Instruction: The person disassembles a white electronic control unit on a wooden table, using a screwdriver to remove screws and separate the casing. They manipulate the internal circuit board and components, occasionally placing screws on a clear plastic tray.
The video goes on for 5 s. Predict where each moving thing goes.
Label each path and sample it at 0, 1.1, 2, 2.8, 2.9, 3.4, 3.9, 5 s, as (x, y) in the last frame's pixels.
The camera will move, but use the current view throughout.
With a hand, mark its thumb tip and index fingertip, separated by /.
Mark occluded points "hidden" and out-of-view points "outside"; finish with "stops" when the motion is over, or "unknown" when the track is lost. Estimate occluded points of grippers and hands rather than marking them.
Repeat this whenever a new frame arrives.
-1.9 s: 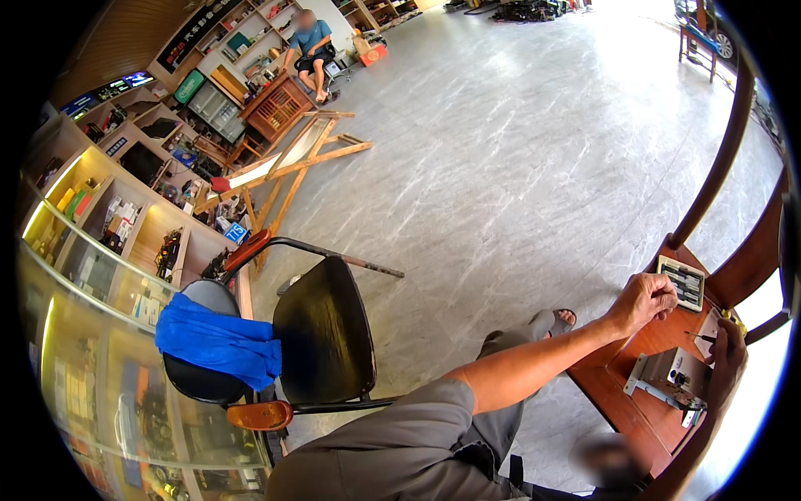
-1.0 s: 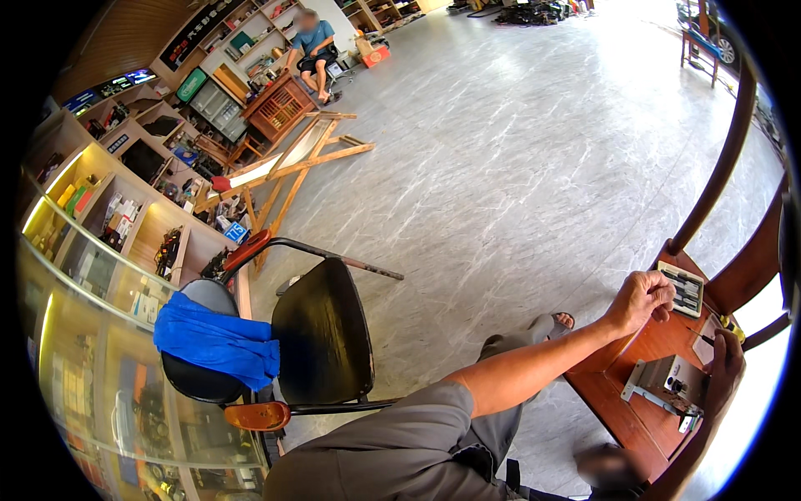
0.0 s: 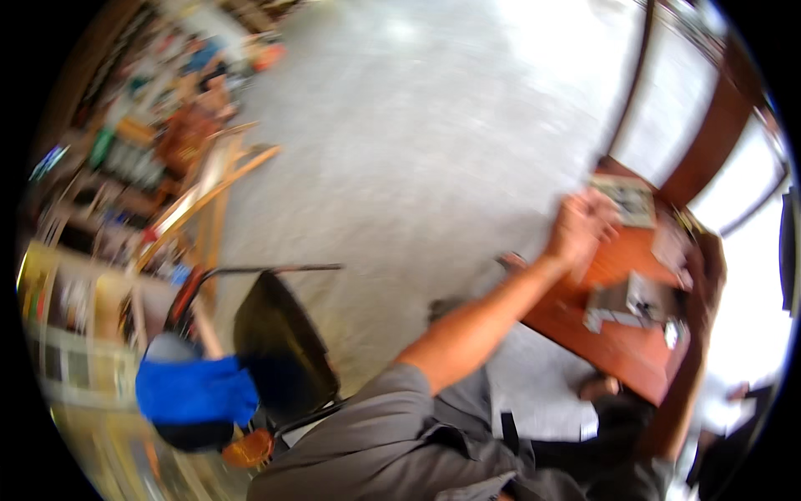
white metal electronic control unit: (638, 302) (638, 302) (645, 295) (658, 296) stops
black precision screwdriver: hidden (707, 230) hidden (705, 297) (700, 298) (692, 295) stops
left hand: (613, 205)/(612, 211) (666, 239)/(666, 235) (661, 315)/(656, 257) (650, 315)/(653, 268) stops
right hand: (691, 248)/(691, 237) (712, 245)/(710, 220) (720, 231)/(719, 216) (715, 284)/(727, 261) (709, 283)/(721, 262) (705, 279)/(712, 263) (706, 279)/(712, 265) (706, 270)/(704, 271)

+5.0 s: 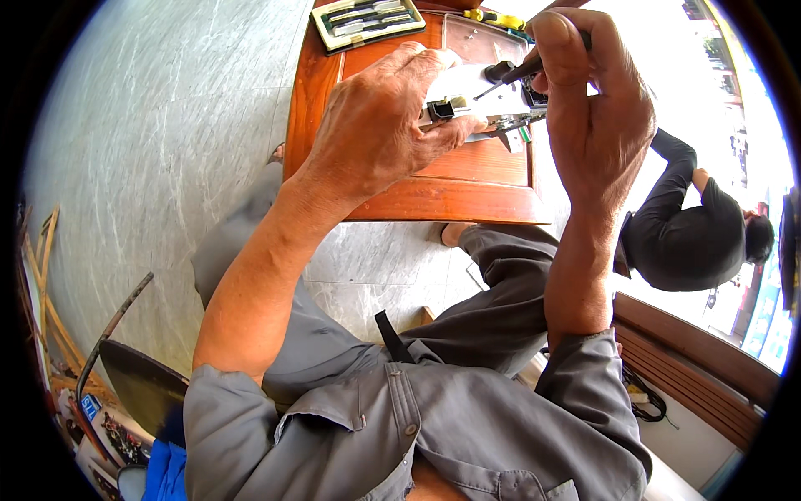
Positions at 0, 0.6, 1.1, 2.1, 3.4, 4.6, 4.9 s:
white metal electronic control unit: (473, 100) (464, 102) (472, 107) (495, 119) stops
black precision screwdriver: (527, 69) (491, 91) (487, 98) (510, 54) (518, 67) (501, 78) (499, 85)
left hand: (465, 122)/(444, 63) (469, 125)/(452, 62) (483, 131)/(457, 68) (470, 103)/(466, 94) (480, 103)/(474, 96) (478, 102)/(472, 94) (471, 103)/(466, 94)
right hand: (544, 20)/(540, 28) outside/(569, 49) outside/(570, 51) (488, 33)/(520, 51) (527, 56)/(543, 43) (517, 53)/(510, 4) (515, 50)/(500, 9)

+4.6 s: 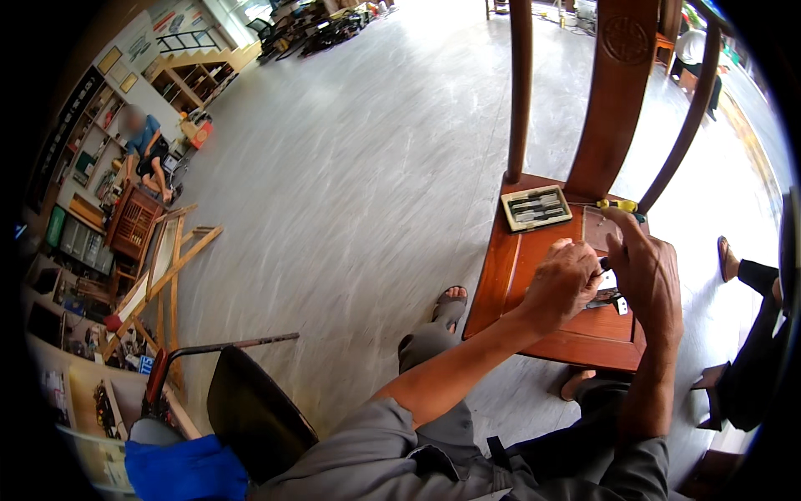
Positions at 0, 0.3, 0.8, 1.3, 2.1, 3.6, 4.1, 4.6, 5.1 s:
black precision screwdriver: (606, 263) (603, 268) (613, 251) (609, 261) (611, 256) (626, 260) stops
left hand: (595, 278)/(592, 272) (591, 278)/(588, 273) (584, 280)/(585, 271) (585, 279)/(588, 272) (595, 274)/(593, 268) (597, 283)/(594, 267) (602, 284)/(603, 264) (602, 270)/(601, 254) (601, 276)/(601, 263)
right hand: (615, 245)/(611, 213) (612, 245)/(605, 220) (598, 242)/(607, 230) (607, 229)/(616, 231) (605, 232)/(610, 223) (632, 235)/(630, 227) (627, 234)/(628, 221) (633, 239)/(626, 218) (637, 241)/(626, 219)

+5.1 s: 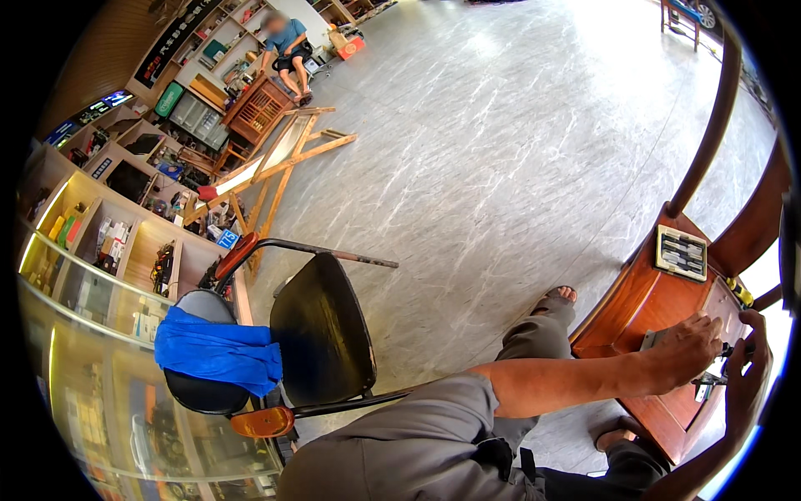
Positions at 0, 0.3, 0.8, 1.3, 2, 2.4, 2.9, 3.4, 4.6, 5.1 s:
black precision screwdriver: (731, 352) (731, 352) (740, 352) (766, 318) (752, 329) (752, 327) (752, 329) (757, 333) (737, 361) (735, 356)
left hand: (704, 355)/(710, 342) (703, 354)/(704, 348) (705, 352)/(711, 339) (707, 352)/(713, 335) (717, 276)/(709, 278) (723, 289)/(716, 290) (730, 288)/(725, 290) (699, 378)/(720, 315) (696, 368)/(714, 325) (697, 369)/(713, 324)
right hand: (744, 340)/(747, 314) (743, 341)/(746, 316) (754, 342)/(756, 319) (775, 317)/(777, 305) (754, 320)/(753, 313) (754, 322)/(756, 313) (754, 323)/(757, 314) (760, 323)/(764, 314) (753, 343)/(751, 350) (749, 341)/(749, 338)

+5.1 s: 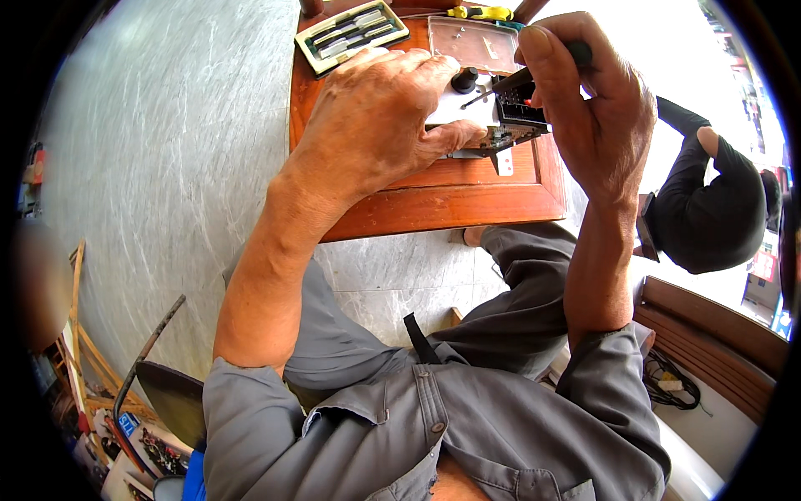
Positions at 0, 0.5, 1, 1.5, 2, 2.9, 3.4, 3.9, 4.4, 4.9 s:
black precision screwdriver: (519, 78) (505, 69) (508, 71) (541, 53) (537, 60) (539, 69) (537, 67) (539, 73) (520, 63) (516, 45)
left hand: (472, 131)/(445, 66) (470, 129)/(450, 71) (484, 103)/(489, 61) (500, 95)/(512, 75) (493, 94)/(511, 74) (512, 102)/(511, 76) (511, 99)/(510, 86) (502, 107)/(517, 82) (499, 84)/(498, 73) (494, 94)/(488, 77)
right hand: (531, 41)/(529, 39) (490, 37)/(506, 23) (507, 19)/outside (505, 16)/(502, 9) (504, 31)/(479, 8) (557, 46)/(559, 44) (552, 45)/(547, 50) (555, 55)/(548, 49) (508, 48)/(512, 24) (489, 58)/(503, 28)

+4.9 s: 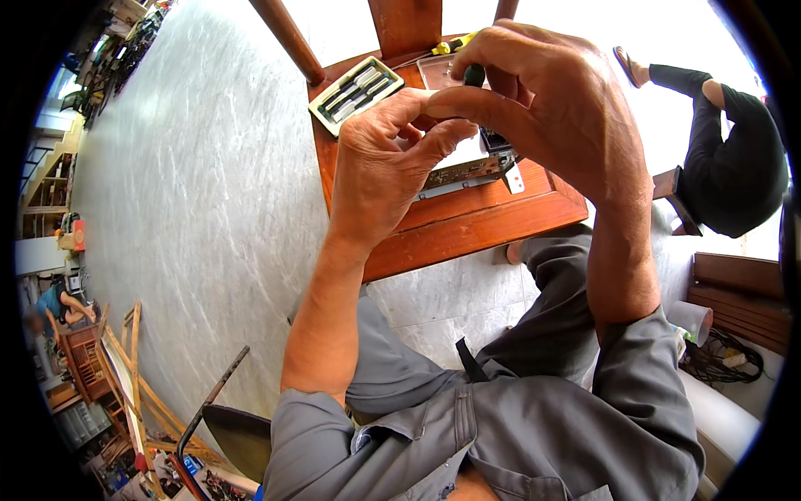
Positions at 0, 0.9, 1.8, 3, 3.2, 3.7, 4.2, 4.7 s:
black precision screwdriver: (473, 80) (483, 88) (468, 102) (469, 116) (474, 113) (509, 80) (484, 28) (507, 29)
left hand: (471, 127)/(465, 113) (475, 127)/(473, 112) (450, 149)/(447, 139) (466, 151)/(460, 138) (467, 147)/(460, 134) (458, 139)/(450, 136) (434, 118)/(422, 122) (439, 70)/(425, 75)
right hand: (454, 100)/(459, 68) (447, 94)/(448, 81) (447, 87)/(434, 56) (455, 94)/(455, 82) (457, 97)/(461, 83) (490, 63)/(475, 47) (491, 23)/(477, 18) (516, 25)/(505, 23)

